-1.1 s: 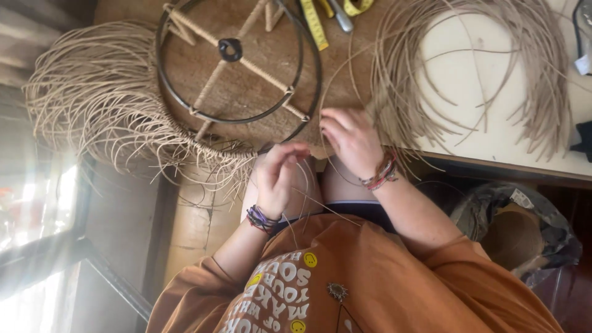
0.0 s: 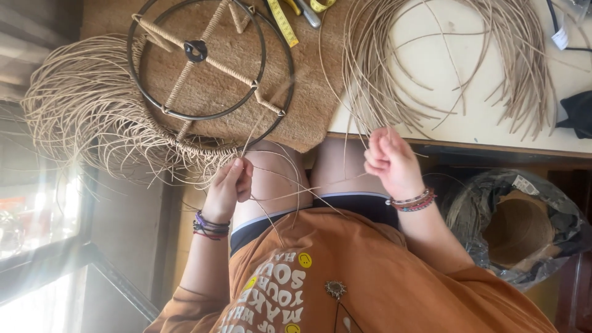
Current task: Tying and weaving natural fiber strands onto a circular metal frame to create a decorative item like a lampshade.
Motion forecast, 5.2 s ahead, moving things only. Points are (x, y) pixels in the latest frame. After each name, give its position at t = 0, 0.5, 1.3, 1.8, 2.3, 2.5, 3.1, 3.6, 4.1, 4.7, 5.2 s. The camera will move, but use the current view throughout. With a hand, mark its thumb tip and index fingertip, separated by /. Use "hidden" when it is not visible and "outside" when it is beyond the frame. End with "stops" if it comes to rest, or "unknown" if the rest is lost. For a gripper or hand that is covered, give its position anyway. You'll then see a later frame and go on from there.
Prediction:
single tan fiber strand: (319, 187) (349, 195) (325, 158) (323, 146) (331, 177) (310, 227) (253, 157) (275, 178) (269, 163) (250, 149) (253, 172)
left hand: (237, 159)/(251, 173) (213, 142)/(234, 149) (316, 140)/(335, 140) (279, 84)/(296, 77) (248, 149)/(282, 168) (257, 160)/(268, 144) (266, 166)/(252, 152) (258, 161)/(251, 149) (279, 186)/(277, 190) (214, 134)/(217, 116) (235, 205)/(230, 163)
right hand: (382, 136)/(372, 138) (400, 151)/(388, 162) (339, 174)/(329, 182) (354, 192)/(352, 199) (361, 188)/(354, 193) (356, 179)/(339, 180) (253, 134)/(247, 131) (250, 136)/(258, 141) (275, 162)/(263, 158) (264, 153)/(264, 152) (257, 152)/(253, 159)

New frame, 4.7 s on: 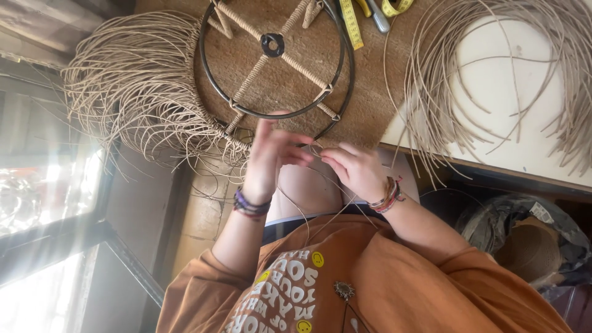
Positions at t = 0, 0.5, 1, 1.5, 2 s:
single tan fiber strand: (313, 153) (307, 175) (292, 156) (296, 148) (299, 164)
left hand: (285, 134)/(285, 114) (287, 207)/(289, 164) (266, 141)/(278, 161) (227, 111)/(241, 136) (310, 200)/(317, 206)
right hand: (324, 157)/(323, 156) (314, 155)/(309, 161) (308, 160)/(309, 158) (313, 155)/(321, 164) (317, 185)/(309, 182)

